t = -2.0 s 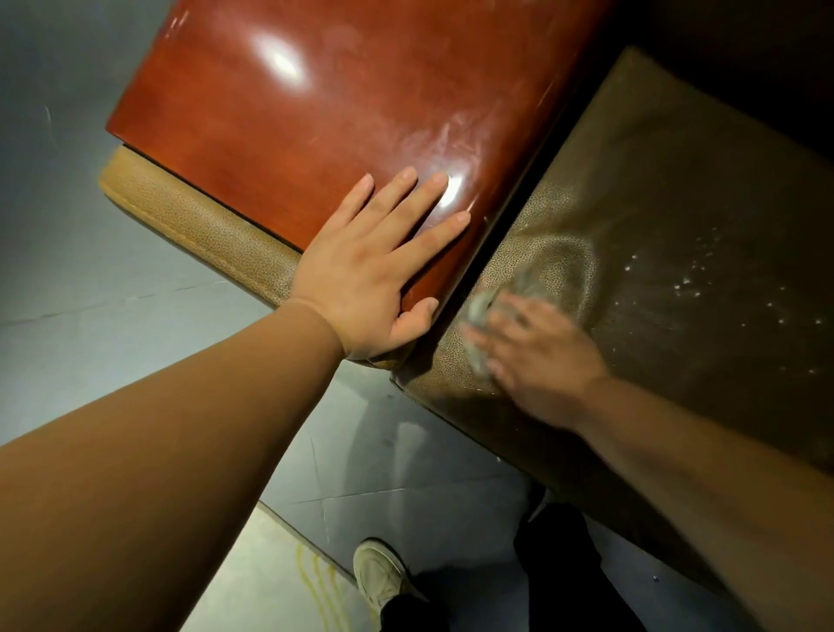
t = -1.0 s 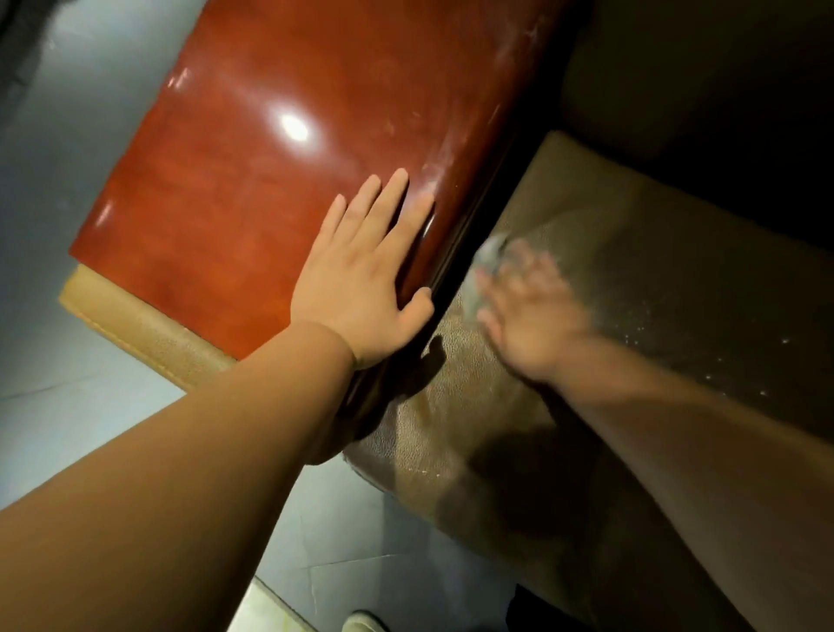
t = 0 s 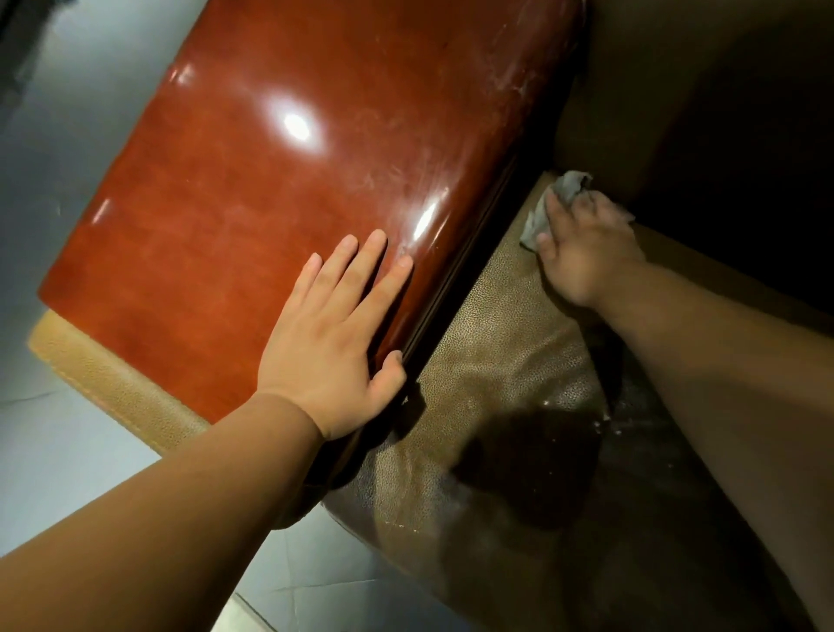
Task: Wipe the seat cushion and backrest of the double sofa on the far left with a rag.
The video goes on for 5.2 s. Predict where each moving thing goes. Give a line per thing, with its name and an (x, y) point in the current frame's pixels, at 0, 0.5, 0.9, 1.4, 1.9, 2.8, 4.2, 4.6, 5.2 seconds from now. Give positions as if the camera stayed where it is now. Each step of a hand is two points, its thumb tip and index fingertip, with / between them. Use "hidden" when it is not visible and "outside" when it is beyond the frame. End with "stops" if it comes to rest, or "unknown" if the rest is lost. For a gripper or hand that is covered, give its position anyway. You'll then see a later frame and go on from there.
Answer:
gray cleaning rag: (563, 198) (568, 264) (559, 310) (534, 431) (568, 491) (652, 533) (668, 330) (701, 285) (632, 315)
left hand: (397, 350)/(397, 254) (395, 352)/(396, 255) (401, 353)/(420, 271) (401, 360)/(421, 292) (447, 511)/(451, 440) (512, 506)/(505, 440) (564, 373)/(554, 318) (562, 373)/(552, 318) (583, 341)/(548, 309)
right hand: (542, 229)/(556, 193) (552, 301)/(558, 258) (536, 356)/(541, 310) (504, 470)/(516, 414) (534, 533)/(551, 474) (643, 553)/(685, 507) (636, 373)/(649, 320) (657, 323)/(679, 274) (617, 369)/(614, 313)

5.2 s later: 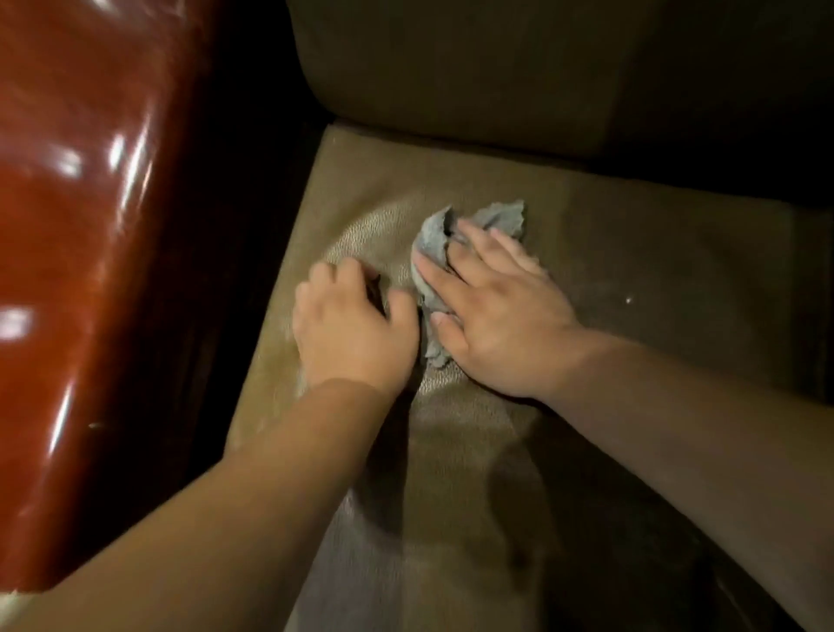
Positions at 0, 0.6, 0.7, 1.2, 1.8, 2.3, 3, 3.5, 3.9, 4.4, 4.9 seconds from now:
gray cleaning rag: (440, 245) (641, 189) (533, 194) (609, 225) (742, 204) (759, 234) (685, 447) (710, 530) (645, 586) outside outside
left hand: (390, 290)/(362, 269) (423, 262)/(389, 209) (423, 262)/(389, 210) (426, 258)/(390, 207) (568, 281)/(551, 216) (570, 280)/(554, 216) (535, 424)/(523, 342) (544, 475)/(528, 385) (539, 544)/(535, 449) (532, 557)/(533, 467) (484, 563)/(498, 482)
right hand: (439, 310)/(429, 251) (588, 228)/(620, 184) (506, 253)/(521, 198) (587, 278)/(591, 220) (708, 221)/(746, 192) (718, 240)/(796, 219) (628, 496)/(676, 422) (632, 583)/(698, 497) outside/(629, 555) outside/(702, 611) outside/(706, 618)

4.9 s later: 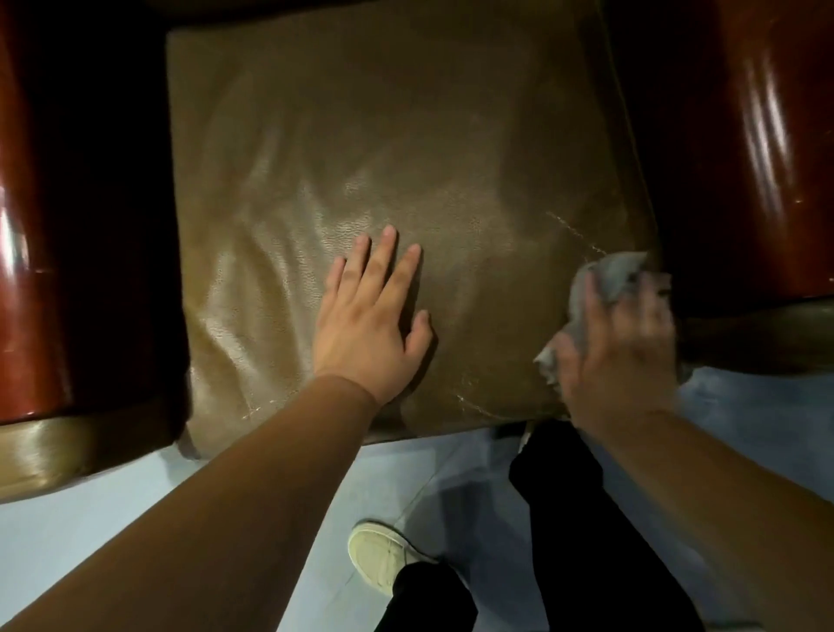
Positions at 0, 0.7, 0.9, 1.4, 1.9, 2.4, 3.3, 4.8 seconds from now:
gray cleaning rag: (602, 287) (392, 352) (411, 281) (436, 218) (341, 301) hidden hidden hidden
left hand: (422, 305)/(407, 238) (307, 366)/(271, 309) (279, 380)/(247, 326) (272, 394)/(229, 344) (231, 348)/(194, 274) unknown
right hand: (558, 335)/(592, 275) (389, 412)/(376, 348) (403, 339)/(392, 277) (418, 275)/(417, 219) (334, 317)/(346, 294) unknown

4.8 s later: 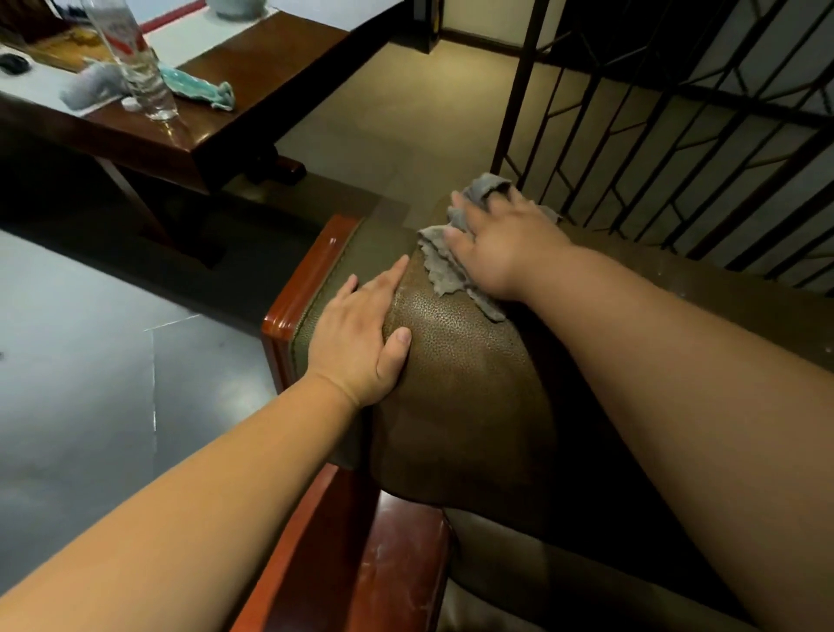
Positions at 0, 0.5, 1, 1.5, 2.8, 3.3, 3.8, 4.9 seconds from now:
gray cleaning rag: (459, 232) (459, 223) (480, 243) (486, 282) (664, 269) (679, 319) (760, 380) outside
left hand: (414, 316)/(401, 260) (411, 319)/(399, 258) (412, 321)/(400, 259) (412, 319)/(400, 259) (531, 275)/(520, 238) (529, 271)/(521, 237) (734, 339)/(698, 281) (707, 340)/(681, 287)
right hand: (444, 230)/(455, 193) (444, 230)/(458, 190) (471, 253)/(480, 208) (485, 294)/(487, 243) (658, 283)/(656, 244) (676, 335)/(675, 282) (752, 428)/(737, 348) outside

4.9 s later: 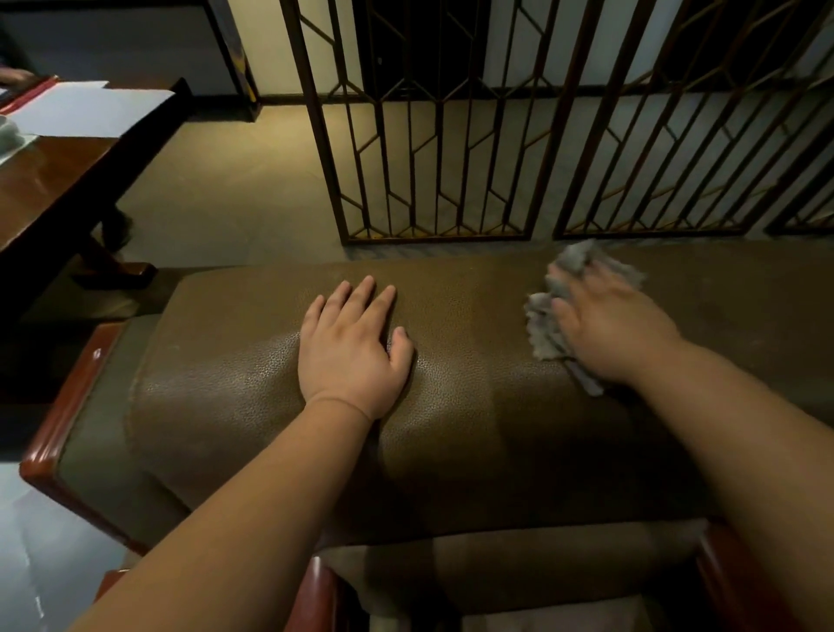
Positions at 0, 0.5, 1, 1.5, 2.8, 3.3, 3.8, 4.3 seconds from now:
gray cleaning rag: (558, 297) (648, 327) (697, 303) (694, 301) (757, 261) outside outside (812, 385)
left hand: (400, 326)/(385, 288) (446, 326)/(416, 287) (530, 323)/(501, 286) (534, 321)/(505, 282) (631, 332)/(594, 287) (634, 331)/(595, 286) (634, 331)/(596, 289) (648, 336)/(613, 296)
right hand: (552, 298)/(549, 265) (646, 338)/(628, 298) (701, 303)/(690, 268) (682, 319)/(680, 278) (773, 243)/(772, 231) outside outside (792, 383)/outside

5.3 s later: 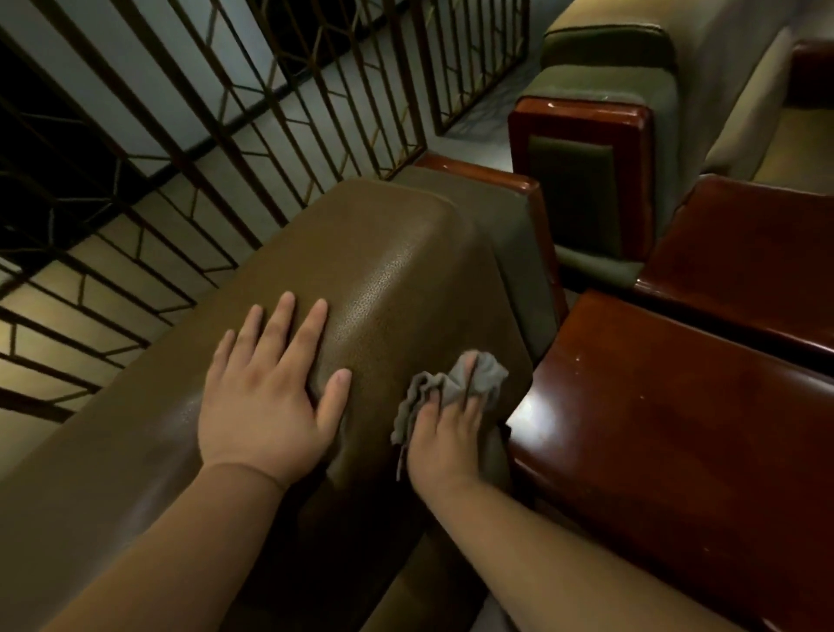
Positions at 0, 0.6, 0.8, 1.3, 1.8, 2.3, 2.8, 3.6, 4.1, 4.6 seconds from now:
gray cleaning rag: (453, 387) (509, 371) (474, 317) (428, 335) (459, 344) (488, 387) (450, 422) (310, 498) (373, 471) (371, 486)
left hand: (340, 364)/(313, 302) (354, 388)/(341, 316) (354, 386)/(340, 313) (348, 381)/(339, 314) (342, 376)/(334, 314) (338, 373)/(337, 314) (328, 371)/(343, 319) (153, 580)/(153, 487) (193, 596)/(141, 519) (208, 587)/(149, 513)
right hand: (427, 388)/(431, 375) (495, 378)/(527, 369) (464, 322)/(501, 299) (401, 347)/(435, 299) (411, 358)/(442, 316) (453, 393)/(480, 358) (418, 421)/(459, 388) (246, 534)/(320, 448) (313, 527)/(352, 453) (325, 550)/(359, 468)

